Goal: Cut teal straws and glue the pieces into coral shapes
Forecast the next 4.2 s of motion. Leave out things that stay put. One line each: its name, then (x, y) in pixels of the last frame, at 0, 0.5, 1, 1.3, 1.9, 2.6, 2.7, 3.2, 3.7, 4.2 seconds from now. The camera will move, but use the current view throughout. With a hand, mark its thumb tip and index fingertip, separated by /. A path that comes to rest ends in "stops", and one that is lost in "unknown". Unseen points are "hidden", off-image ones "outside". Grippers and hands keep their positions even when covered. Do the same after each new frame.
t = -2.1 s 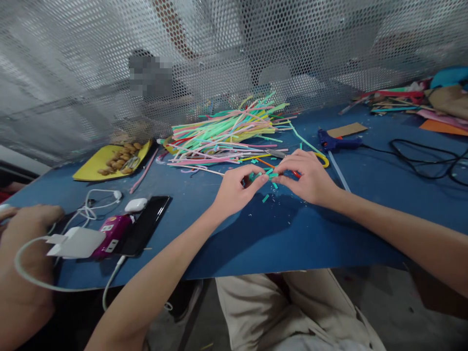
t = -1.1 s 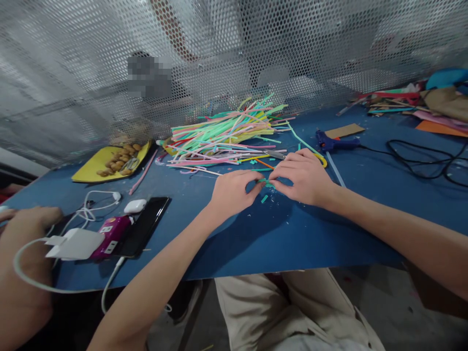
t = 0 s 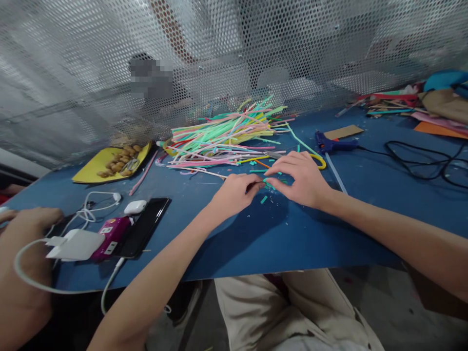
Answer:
teal coral-shaped branch: (267, 183) (270, 183) (270, 165) (267, 157) (275, 166) (268, 166) (268, 166) (270, 170) (256, 158) (242, 148)
scissors with red and yellow handles: (316, 160) (316, 160) (316, 160) (316, 160) (316, 160) (316, 160) (316, 160) (316, 160) (293, 163) (297, 169)
left hand: (261, 185)/(262, 189) (263, 185)/(263, 189) (262, 174)/(260, 183) (259, 168)/(255, 177) (266, 175)/(260, 187) (264, 176)/(258, 180) (264, 176)/(258, 181) (265, 177)/(260, 186) (256, 167)/(252, 175) (242, 157)/(240, 168)
right hand: (270, 179)/(269, 178) (270, 175)/(271, 179) (269, 171)/(272, 156) (266, 176)/(267, 173) (268, 179)/(271, 181) (269, 177)/(272, 175) (270, 176)/(271, 175) (269, 179)/(276, 182) (297, 155)/(298, 155) (304, 178)/(314, 175)

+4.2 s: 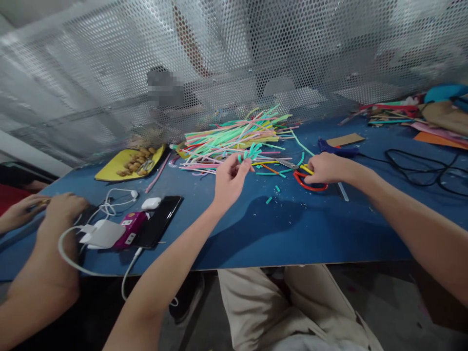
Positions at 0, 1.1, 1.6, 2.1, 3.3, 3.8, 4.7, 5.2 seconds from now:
teal coral-shaped branch: (252, 152) (238, 148) (243, 150) (243, 151) stops
scissors with red and yellow handles: (300, 172) (279, 180) stops
left hand: (252, 160)/(249, 169) (239, 155)/(236, 167) (241, 159)/(240, 167) (241, 159)/(240, 168) (243, 158)/(241, 168) (244, 160)/(242, 169) stops
right hand: (306, 180)/(316, 178) (272, 195)/(287, 195) (272, 194)/(289, 195) (274, 196)/(288, 196) (274, 197)/(291, 197) (271, 195)/(287, 196) (279, 194)/(294, 194) (271, 195)/(283, 198)

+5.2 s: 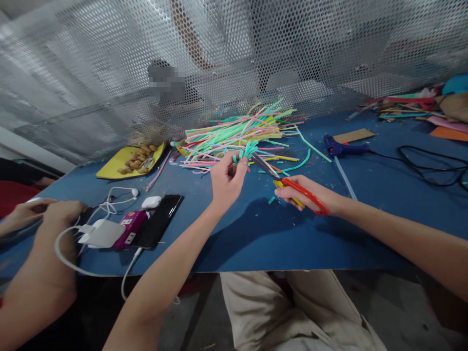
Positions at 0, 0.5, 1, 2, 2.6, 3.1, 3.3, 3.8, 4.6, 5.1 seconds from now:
teal coral-shaped branch: (248, 150) (252, 152) (251, 149) (276, 172) (275, 173) (275, 173) (275, 173) (273, 181) (276, 195) (276, 196)
scissors with red and yellow handles: (282, 181) (285, 180) (282, 178) (300, 160) (302, 161) (307, 156) (305, 156) (296, 164) (290, 184) (290, 184)
left hand: (246, 159)/(245, 170) (248, 162)/(247, 168) (249, 159)/(247, 161) (275, 180)/(266, 186) (273, 184)/(263, 189) (269, 178)/(265, 191) (267, 175)/(265, 183) (261, 177)/(260, 185) (265, 188)/(266, 192) (266, 187)/(263, 194)
right hand: (275, 196)/(288, 199) (277, 195)/(295, 197) (275, 191)/(294, 195) (280, 180)/(290, 171) (283, 174)/(291, 168) (288, 171)/(294, 167) (286, 172)/(293, 167) (286, 180)/(299, 171) (289, 196)/(296, 188) (289, 196)/(299, 187)

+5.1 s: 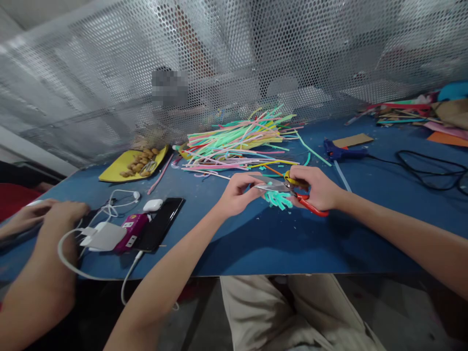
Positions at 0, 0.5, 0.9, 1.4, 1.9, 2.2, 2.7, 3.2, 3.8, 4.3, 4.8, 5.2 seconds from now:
teal coral-shaped branch: (277, 199) (280, 197) (279, 171) (279, 173) (278, 179) (278, 181) (277, 181) (280, 184) (278, 182) (268, 163) (275, 178) (277, 184)
scissors with red and yellow handles: (291, 187) (296, 187) (296, 162) (300, 161) (305, 161) stops
left hand: (268, 189)/(265, 197) (270, 188)/(267, 197) (266, 173)/(267, 175) (262, 177)/(265, 175) (268, 182)/(270, 178) (273, 188)/(273, 174) (273, 187)/(273, 173) (271, 186)/(271, 185) (270, 185)/(269, 183) (257, 171)/(256, 170) (263, 180)/(264, 180) (266, 185)/(268, 187)
right hand: (290, 199)/(299, 190) (295, 197)/(306, 194) (290, 174)/(303, 175) (302, 164)/(305, 156) (288, 178)/(280, 173) (287, 176)/(279, 175) (286, 178)/(278, 175) (280, 191)/(276, 183) (280, 187)/(283, 179) (275, 204)/(273, 205) (284, 185)/(278, 187) (283, 183)/(277, 183)

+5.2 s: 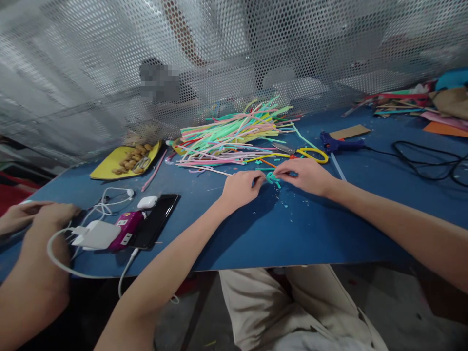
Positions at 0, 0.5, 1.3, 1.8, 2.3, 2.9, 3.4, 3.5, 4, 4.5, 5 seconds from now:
teal coral-shaped branch: (273, 178) (273, 180) (274, 171) (278, 163) (272, 167) (273, 165) (279, 160) (279, 160) (281, 160) (291, 208) (291, 208)
left hand: (261, 179)/(264, 181) (262, 181)/(267, 181) (265, 175)/(269, 174) (264, 171)/(266, 177) (261, 177)/(262, 183) (263, 173)/(264, 173) (263, 173)/(265, 170) (264, 174)/(265, 170) (268, 174)/(268, 174) (275, 193)/(276, 196) (273, 183)/(274, 185)
right hand: (278, 177)/(273, 177) (278, 180)/(275, 174) (279, 176)/(280, 175) (294, 160)/(294, 149) (288, 162)/(286, 155) (277, 168)/(277, 168) (279, 171)/(275, 171) (278, 172)/(275, 171) (279, 173)/(278, 172) (309, 146)/(312, 146) (289, 161)/(288, 160)

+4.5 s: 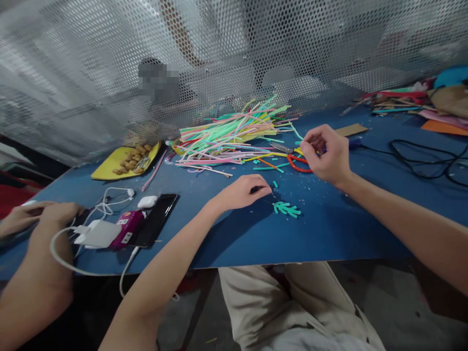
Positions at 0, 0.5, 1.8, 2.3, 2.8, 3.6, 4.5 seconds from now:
short teal straw piece: (276, 184) hidden (268, 172) hidden hidden hidden hidden
left hand: (271, 192)/(272, 195) (270, 183)/(271, 184) (271, 178)/(262, 163) (253, 164)/(247, 153) (246, 166)/(248, 164) (244, 163)/(245, 161) (252, 171)/(253, 171)
right hand: (303, 145)/(306, 146) (284, 161)/(284, 160) (272, 175)/(269, 175) (283, 162)/(284, 164) (286, 159)/(288, 160) (285, 163)/(286, 163) (286, 158)/(287, 159)

